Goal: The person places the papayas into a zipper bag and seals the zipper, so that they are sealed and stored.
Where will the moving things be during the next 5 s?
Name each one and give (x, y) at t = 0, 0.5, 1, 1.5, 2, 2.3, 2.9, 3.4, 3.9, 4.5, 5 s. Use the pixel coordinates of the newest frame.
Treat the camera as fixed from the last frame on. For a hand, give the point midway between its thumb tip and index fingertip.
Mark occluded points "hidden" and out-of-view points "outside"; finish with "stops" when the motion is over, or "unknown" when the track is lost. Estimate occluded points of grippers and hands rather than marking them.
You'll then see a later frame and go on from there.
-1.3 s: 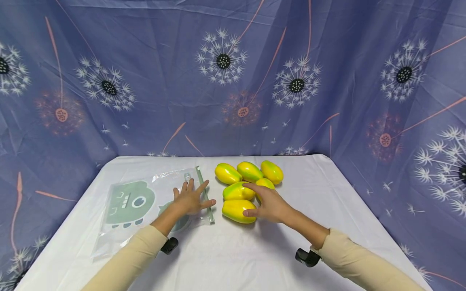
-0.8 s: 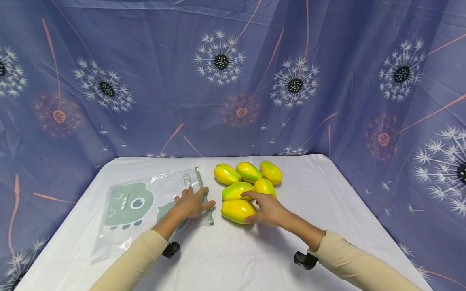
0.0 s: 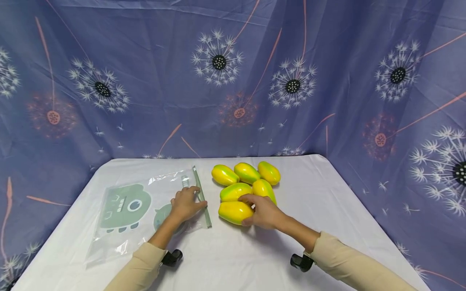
clear zipper bag with green cartoon print: (149, 209) (148, 209) (151, 206) (156, 197) (159, 196) (159, 197) (163, 198) (165, 198) (167, 198) stops
yellow-green papaya: (236, 213) (235, 208) (228, 194) (224, 183) (221, 181) (219, 179) (220, 186) (219, 186) (216, 187) (212, 189) (208, 192)
left hand: (202, 197) (195, 196) (196, 187) (200, 183) (201, 183) (199, 182) (203, 183) stops
right hand: (240, 214) (239, 209) (232, 195) (228, 184) (225, 181) (224, 180) (224, 185) (221, 186) (220, 187) (218, 191) (215, 195)

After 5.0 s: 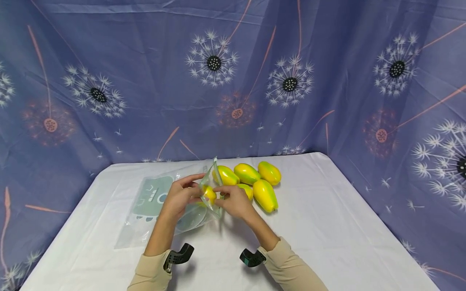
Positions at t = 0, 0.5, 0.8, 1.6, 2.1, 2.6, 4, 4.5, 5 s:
yellow-green papaya: (243, 192) (243, 192) (235, 196) (235, 197) (235, 197) (234, 198) (233, 187) (226, 194) (223, 196)
right hand: (213, 197) (229, 185) (236, 185) (238, 195) (237, 197) (235, 198) (235, 186) (227, 192) (225, 193)

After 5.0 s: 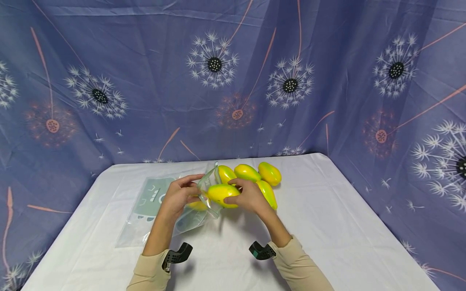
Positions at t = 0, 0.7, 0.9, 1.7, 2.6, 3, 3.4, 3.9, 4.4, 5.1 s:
yellow-green papaya: (224, 196) (223, 195) (222, 194) (220, 193) (216, 193) stops
right hand: (226, 193) (225, 191) (225, 191) (225, 192) (223, 195) (221, 199) (220, 198) (219, 201) (220, 199) (227, 190)

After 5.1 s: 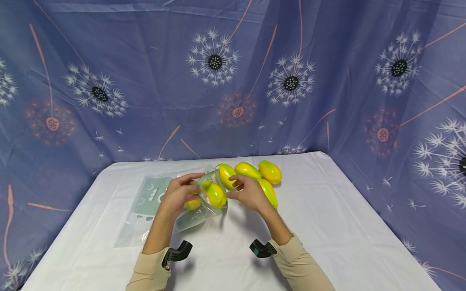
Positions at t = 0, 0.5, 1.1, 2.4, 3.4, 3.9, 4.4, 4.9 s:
right hand: (227, 189) (230, 186) (231, 188) (260, 176) (269, 188) (267, 190) stops

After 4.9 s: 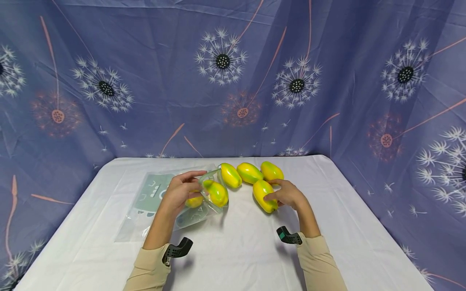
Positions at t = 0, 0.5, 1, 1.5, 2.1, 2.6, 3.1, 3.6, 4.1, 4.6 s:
yellow-green papaya: (264, 196) (262, 195) (259, 192) (251, 192) (237, 191) (231, 188) (226, 191) (223, 196) (221, 201) (221, 200)
right hand: (267, 192) (265, 191) (261, 188) (253, 188) (238, 187) (231, 186) (226, 189) (222, 194) (222, 201) (224, 201)

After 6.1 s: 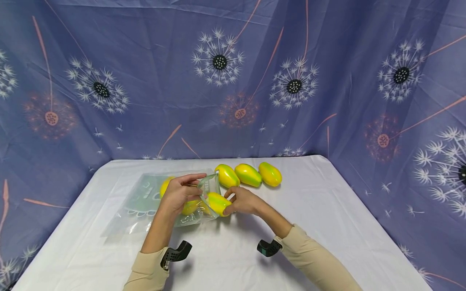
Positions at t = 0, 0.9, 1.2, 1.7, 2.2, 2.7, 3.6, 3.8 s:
yellow-green papaya: (216, 205) (208, 206) (204, 208) (202, 208) (201, 207) (204, 204) stops
right hand: (223, 208) (218, 207) (216, 207) (215, 208) (214, 207) (216, 204) (216, 201) (219, 199)

